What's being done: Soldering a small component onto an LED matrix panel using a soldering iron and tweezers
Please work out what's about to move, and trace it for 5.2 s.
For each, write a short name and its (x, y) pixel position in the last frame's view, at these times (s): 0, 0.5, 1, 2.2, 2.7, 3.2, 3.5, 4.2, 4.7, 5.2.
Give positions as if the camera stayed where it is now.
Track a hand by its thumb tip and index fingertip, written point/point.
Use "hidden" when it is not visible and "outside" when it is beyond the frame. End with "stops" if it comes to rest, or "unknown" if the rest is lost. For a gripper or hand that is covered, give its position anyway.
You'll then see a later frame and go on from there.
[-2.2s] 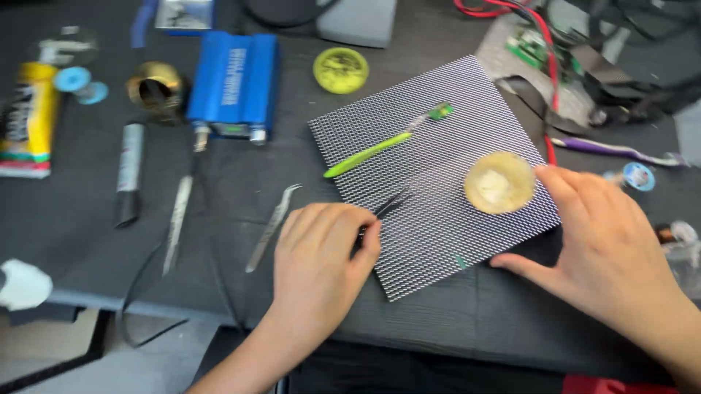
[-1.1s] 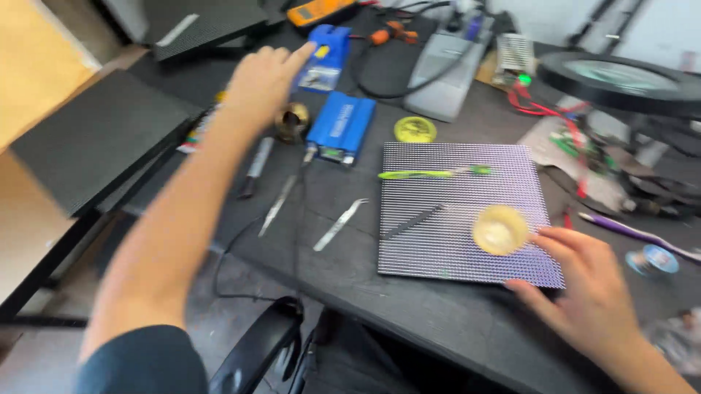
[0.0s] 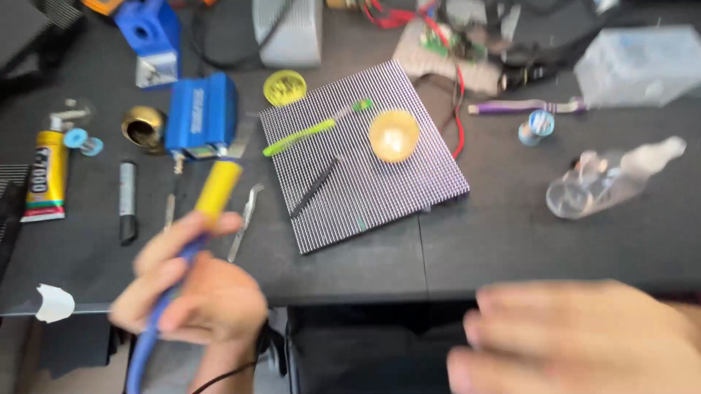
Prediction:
blue and yellow soldering iron: (204, 224) (306, 210) (301, 205) (308, 206) (328, 196) (337, 192) (342, 197) (334, 200) (350, 218) (326, 208)
blue spool of solder wire: (537, 127) (537, 127) (537, 127) (537, 127) (451, 196) (402, 245) (406, 254) (403, 266) (406, 259) (413, 260)
left hand: (165, 314)/(163, 269) (289, 246)/(272, 239) (293, 244)/(276, 235) (309, 238)/(297, 229) (354, 232)/(349, 204) (362, 220)/(362, 210) (362, 226)/(362, 223) (356, 225)/(356, 222) (370, 232)/(369, 229) (345, 232)/(346, 230)

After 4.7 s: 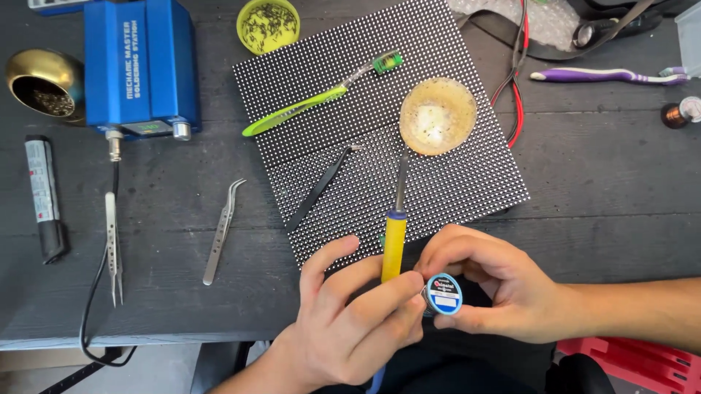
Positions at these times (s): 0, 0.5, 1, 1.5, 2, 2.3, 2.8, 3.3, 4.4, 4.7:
blue and yellow soldering iron: (389, 285) (352, 268) (324, 295) (328, 288) (333, 288) (301, 303) outside outside (328, 297) (334, 297)
blue spool of solder wire: (440, 294) (447, 294) (467, 279) (468, 259) (468, 260) (459, 274) (456, 296) (464, 316) (476, 276) (471, 266)
left hand: (417, 304)/(415, 298) (378, 298)/(384, 307) (285, 311)/(282, 298) (292, 305)/(289, 291) (294, 304)/(294, 290) (270, 330)/(263, 312) outside outside (297, 322)/(287, 307) (302, 316)/(295, 306)
right hand: (444, 319)/(429, 277) (443, 327)/(451, 276) (442, 301)/(479, 265) (442, 283)/(475, 248) (441, 283)/(475, 249) (440, 291)/(465, 255) (433, 299)/(464, 268) (439, 315)/(468, 295) (450, 292)/(489, 263) (445, 285)/(482, 255)

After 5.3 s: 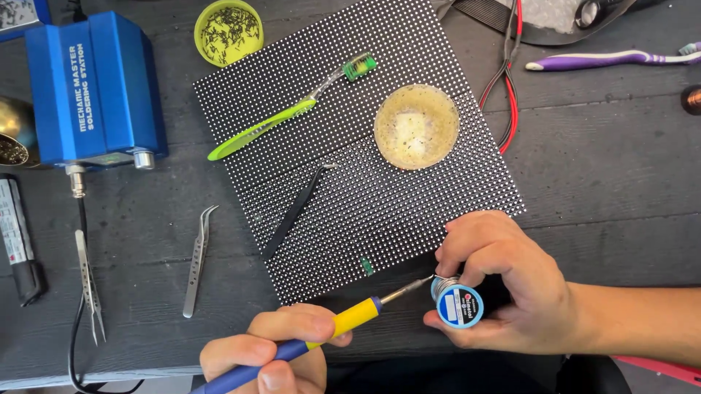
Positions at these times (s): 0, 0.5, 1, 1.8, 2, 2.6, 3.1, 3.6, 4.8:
left hand: (269, 366)/(262, 350) (266, 370)/(264, 350) (264, 369)/(263, 351) (261, 368)/(260, 350) (263, 365)/(260, 350) (260, 370)/(259, 353) stops

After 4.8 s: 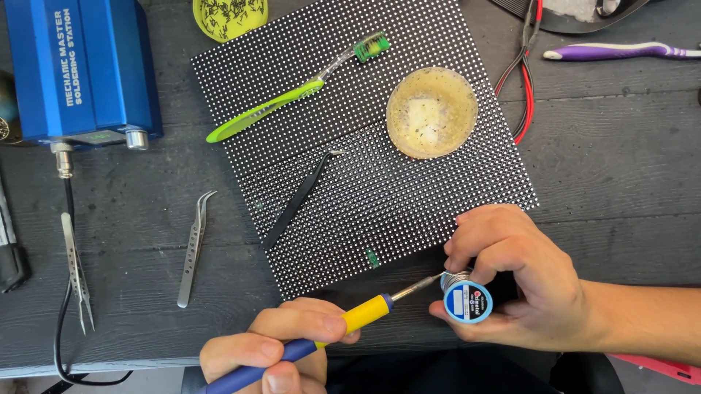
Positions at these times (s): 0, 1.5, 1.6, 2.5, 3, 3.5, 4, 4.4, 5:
blue and yellow soldering iron: (317, 343) (316, 343) (315, 343) (223, 381) outside outside outside (33, 379) (287, 350)
blue spool of solder wire: (467, 298) (470, 298) (471, 298) (472, 299) (470, 299) (467, 311) (466, 310) (462, 311) (466, 303)
left hand: (272, 370)/(271, 353) (269, 372)/(269, 352) (269, 373)/(268, 353) outside outside outside outside outside/(97, 360) (241, 379)/(243, 364)
right hand: (434, 305)/(479, 284) (438, 309)/(485, 286) (438, 307)/(484, 286) (448, 314)/(480, 282) (442, 314)/(480, 283) (437, 323)/(478, 303) (437, 321)/(478, 301) (436, 321)/(476, 301) (432, 316)/(479, 291)

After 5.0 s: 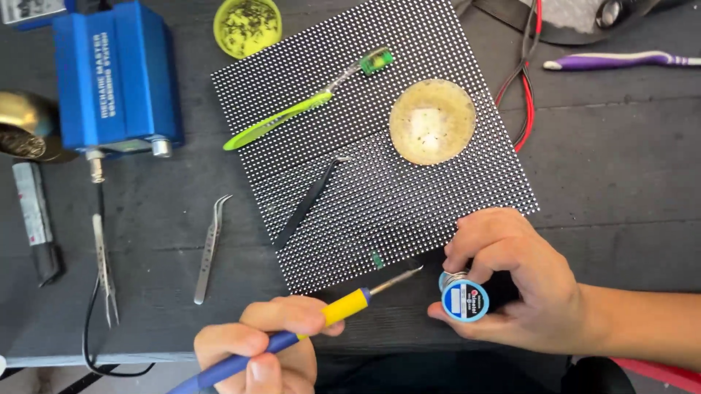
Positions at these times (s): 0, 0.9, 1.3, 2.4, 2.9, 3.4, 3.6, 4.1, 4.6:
blue and yellow soldering iron: (298, 334) (317, 333) (319, 332) (318, 333) (317, 332) (318, 332) (318, 332) (317, 332) (298, 349)
left hand: (257, 357)/(259, 344) (273, 359)/(278, 340) (274, 358)/(279, 339) (274, 359)/(279, 340) (272, 358)/(276, 340) (273, 360)/(278, 341) (272, 358)/(276, 340) (271, 359)/(276, 340) (262, 387)/(258, 368)

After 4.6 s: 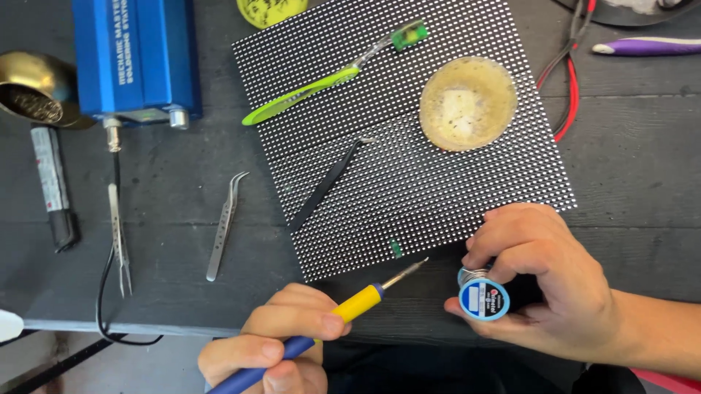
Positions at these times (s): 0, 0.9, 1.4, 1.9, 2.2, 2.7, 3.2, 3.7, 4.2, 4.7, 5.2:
blue and yellow soldering iron: (315, 336) (345, 346) (347, 345) (344, 343) (341, 344) (331, 335) (328, 335) (327, 333) (269, 317) outside outside
blue spool of solder wire: (482, 294) (475, 292) (475, 293) (475, 295) (475, 295) (474, 295) (472, 295) (472, 295) (474, 295) (483, 296) (481, 316)
left hand: (276, 373)/(273, 353) (359, 348)/(362, 347) (363, 345)/(365, 346) (357, 347)/(362, 343) (354, 346)/(358, 343) (336, 354)/(350, 338) (318, 365)/(343, 339) (314, 365)/(339, 333) (237, 356)/(219, 335) outside outside
right hand: (449, 303)/(494, 281) (443, 307)/(485, 279) (444, 307)/(487, 279) (442, 309)/(483, 280) (442, 309)/(485, 281) (443, 310)/(482, 281) (442, 309)/(481, 280) (442, 310)/(480, 281) (442, 310)/(482, 282) (456, 315)/(481, 289) (448, 326)/(485, 304)

